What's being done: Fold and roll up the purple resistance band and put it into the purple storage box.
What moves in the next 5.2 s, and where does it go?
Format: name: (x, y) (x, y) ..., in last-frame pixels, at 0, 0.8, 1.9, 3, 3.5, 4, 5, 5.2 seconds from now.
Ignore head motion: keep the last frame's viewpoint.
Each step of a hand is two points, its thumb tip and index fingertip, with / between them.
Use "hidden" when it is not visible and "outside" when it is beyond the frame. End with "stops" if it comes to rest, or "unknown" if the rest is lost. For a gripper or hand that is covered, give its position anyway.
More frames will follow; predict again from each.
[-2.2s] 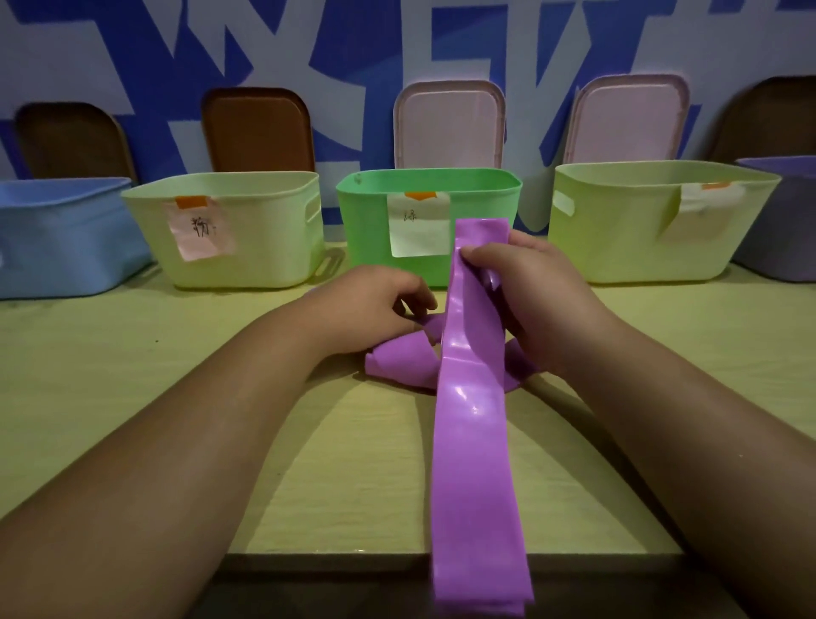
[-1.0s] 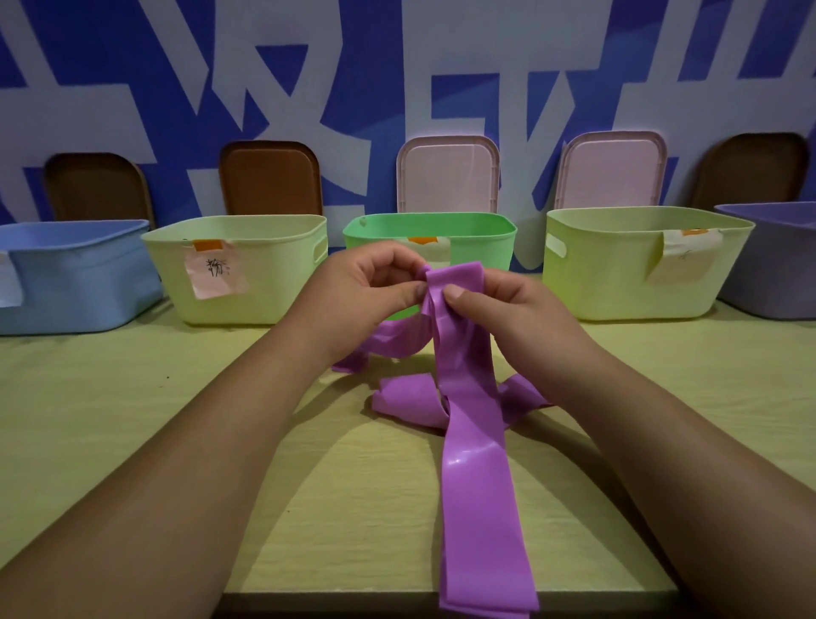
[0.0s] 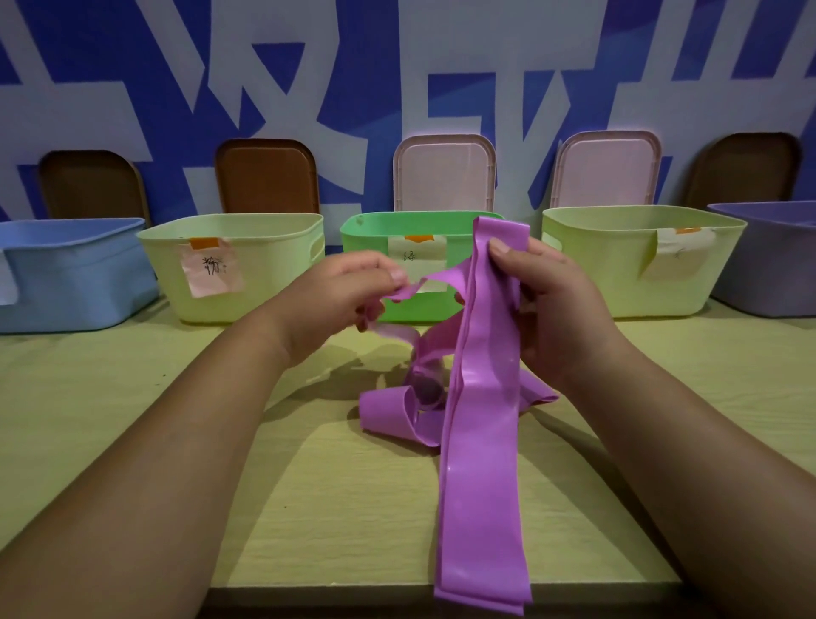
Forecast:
bunch of purple resistance bands: (485, 411) (503, 409) (505, 408) (496, 411) (486, 383) (641, 219) (662, 364) (700, 384)
purple resistance band: (427, 300) (429, 307) (407, 324) (413, 337) (423, 246) (476, 260) (477, 246) (484, 270)
left hand: (403, 277)/(408, 296) (398, 276)/(379, 285) (359, 250)/(332, 311) (436, 281)/(433, 270) (413, 128)/(434, 110) outside outside outside
right hand: (486, 256)/(477, 260) (480, 262)/(469, 269) (485, 260)/(478, 273) (465, 271)/(446, 260) (489, 205)/(464, 195) outside outside outside

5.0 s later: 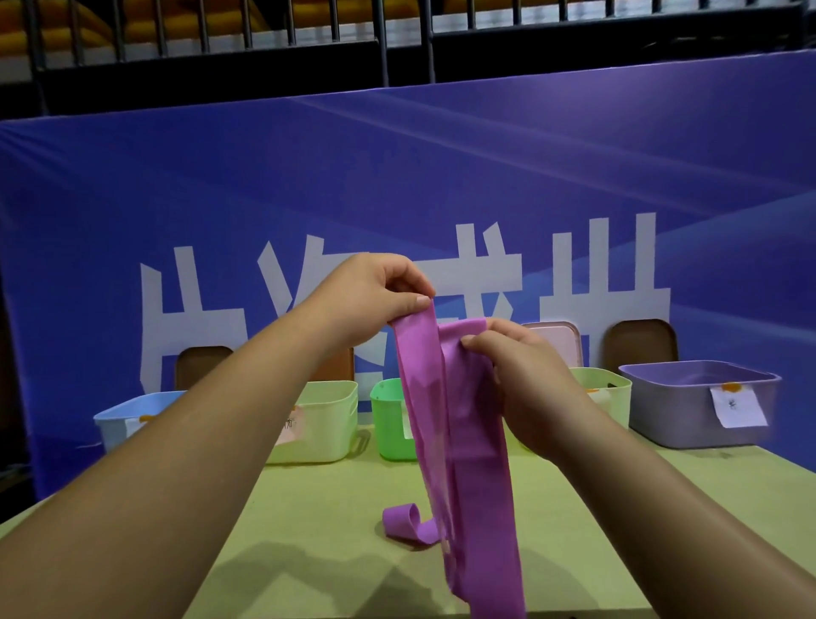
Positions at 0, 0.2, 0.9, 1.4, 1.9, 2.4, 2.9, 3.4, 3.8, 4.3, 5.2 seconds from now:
bunch of purple resistance bands: (482, 466) (485, 470) (450, 467) (435, 443) (435, 463) (432, 454) (434, 434) (431, 443) (428, 458) (434, 522) (453, 535)
purple resistance band: (427, 428) (430, 435) (418, 457) hidden hidden hidden hidden hidden hidden hidden hidden
left hand: (424, 298)/(429, 293) (425, 303)/(431, 296) (433, 312)/(433, 305) (433, 324)/(431, 317) (429, 332)/(429, 327) (419, 342)/(423, 325) (417, 308)/(422, 292) (417, 321)/(421, 303) (410, 348)/(411, 325) (421, 389)/(426, 368) (441, 424)/(437, 410)
right hand: (467, 345)/(447, 342) (461, 349)/(446, 349) (441, 346)/(430, 346) (431, 350)/(420, 352) (424, 352)/(415, 358) (423, 351)/(417, 366) (418, 367)/(396, 375) (403, 387)/(391, 400) (396, 399)/(387, 415) (405, 410)/(383, 458) (432, 442)/(429, 441)

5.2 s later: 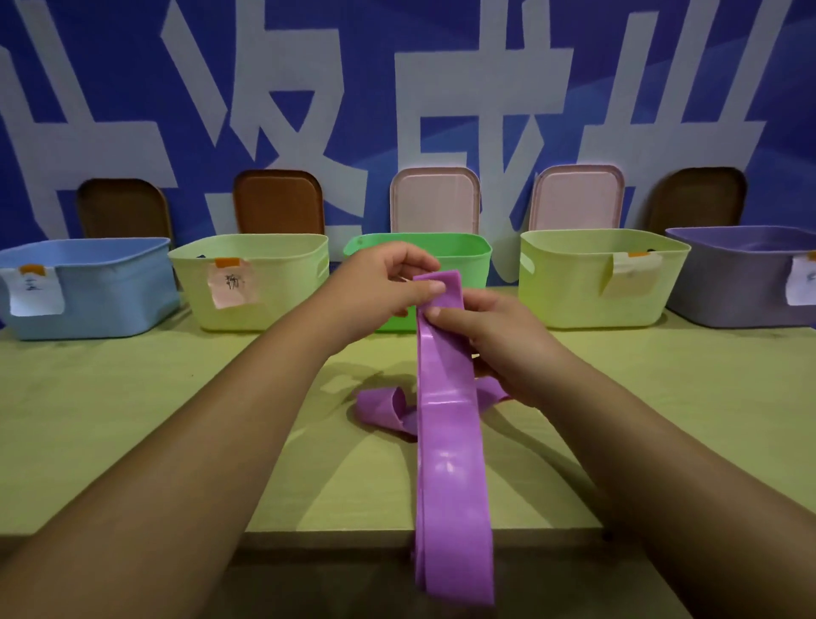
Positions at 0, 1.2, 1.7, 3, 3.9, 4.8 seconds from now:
bunch of purple resistance bands: (450, 428) (455, 442) (456, 442) (460, 451) (462, 455) (463, 458)
purple resistance band: (405, 415) (382, 381) (385, 388) (398, 387) (391, 395) (383, 401)
left hand: (442, 289)/(438, 270) (399, 304)/(401, 307) (408, 304)/(411, 314) (421, 310)/(412, 315) (434, 325)/(426, 329) (417, 317)/(417, 328)
right hand: (429, 312)/(423, 311) (442, 320)/(428, 316) (440, 320)/(424, 313) (437, 302)/(429, 319) (439, 308)/(435, 320) (431, 324)/(436, 339)

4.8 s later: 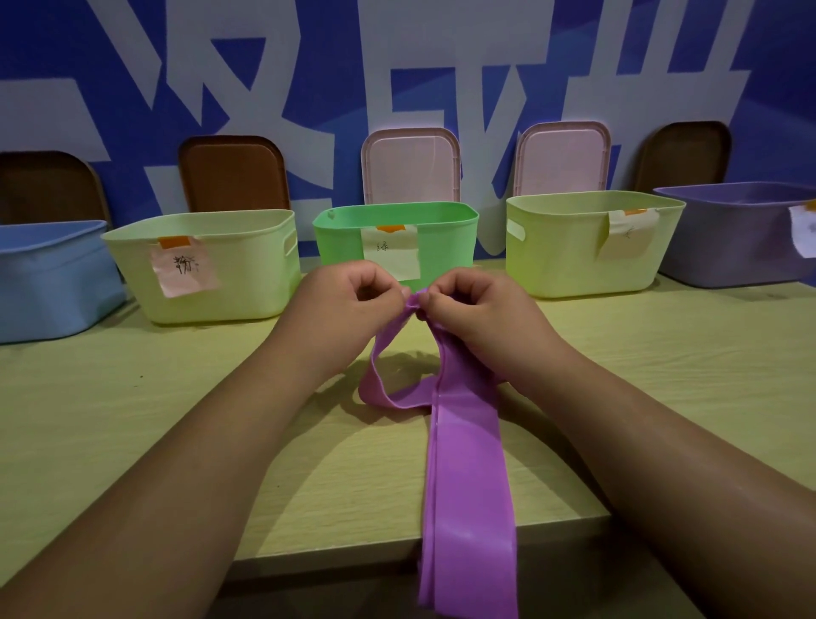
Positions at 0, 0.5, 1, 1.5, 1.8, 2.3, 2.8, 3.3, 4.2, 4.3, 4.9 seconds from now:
bunch of purple resistance bands: (468, 447) (467, 444) (467, 440) (468, 440) (466, 440) (475, 441) (469, 441) (472, 439) (470, 443) (472, 440) (505, 415)
purple resistance band: (379, 387) (380, 382) (388, 383) (393, 382) (395, 372) (402, 359) (403, 356) (397, 354) (413, 353) (412, 348) (415, 320)
left hand: (404, 289)/(405, 302) (405, 285)/(406, 297) (402, 293)/(399, 283) (407, 306)/(417, 294) (414, 311)/(417, 292) (367, 285)/(386, 274) (398, 280)/(402, 275) (410, 290)/(413, 263) (410, 302)/(407, 244) (408, 309)/(412, 264) (394, 167)/(382, 133)
right hand: (421, 296)/(428, 314) (416, 291)/(419, 309) (424, 293)/(433, 306) (429, 284)/(435, 301) (421, 288)/(424, 299) (433, 299)/(437, 300) (431, 280)/(439, 293) (419, 275)/(432, 302) (427, 276)/(443, 291) (437, 275)/(455, 289) (477, 178)/(527, 193)

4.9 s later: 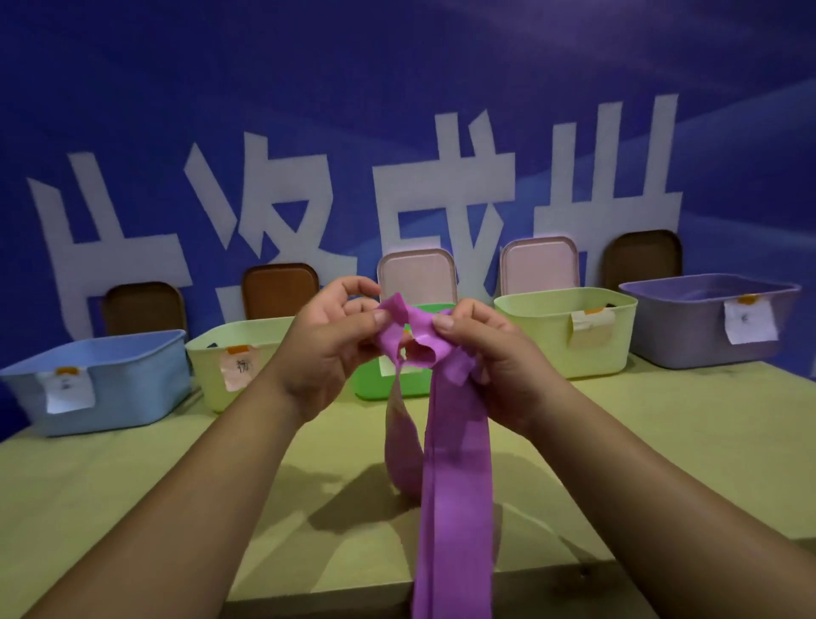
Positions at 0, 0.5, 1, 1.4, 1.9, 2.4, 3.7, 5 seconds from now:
bunch of purple resistance bands: (458, 479) (577, 441) (558, 454) (511, 458) (499, 450) (485, 409) (395, 425) (397, 423)
purple resistance band: (402, 415) (387, 358) (370, 420) (427, 411) (401, 400) (348, 375) hidden hidden
left hand: (387, 320)/(381, 295) (383, 298)/(342, 335) (377, 310)/(339, 336) (365, 257)/(376, 288) (369, 245)/(378, 248) (342, 183)/(354, 194) (363, 230)/(371, 238) (344, 242)/(368, 260)
right hand: (436, 326)/(465, 335) (432, 308)/(473, 309) (413, 300)/(451, 320) (396, 273)/(415, 295) (419, 231)/(402, 277) (446, 263)/(427, 180) (371, 258)/(373, 226) (366, 276)/(393, 244)

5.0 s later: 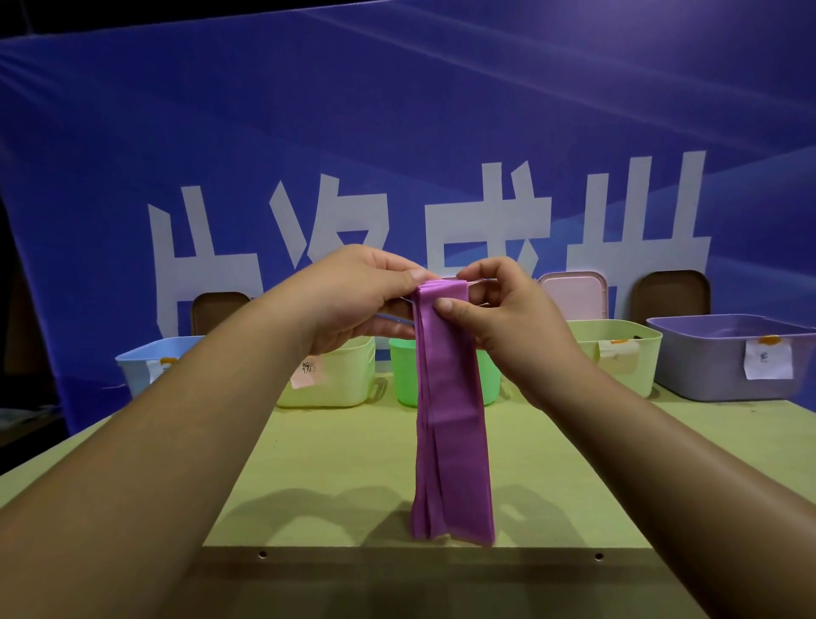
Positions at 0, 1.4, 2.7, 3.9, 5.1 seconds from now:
bunch of purple resistance bands: (454, 411) (445, 416) (481, 349) (479, 361) (462, 459)
left hand: (424, 276)/(439, 290) (421, 296)/(432, 290) (487, 404)/(464, 389) (486, 400)/(463, 364) (449, 413)/(444, 422)
right hand: (436, 301)/(456, 278) (424, 305)/(448, 297) (478, 263)/(461, 273) (478, 281)/(463, 292) (449, 380)/(445, 370)

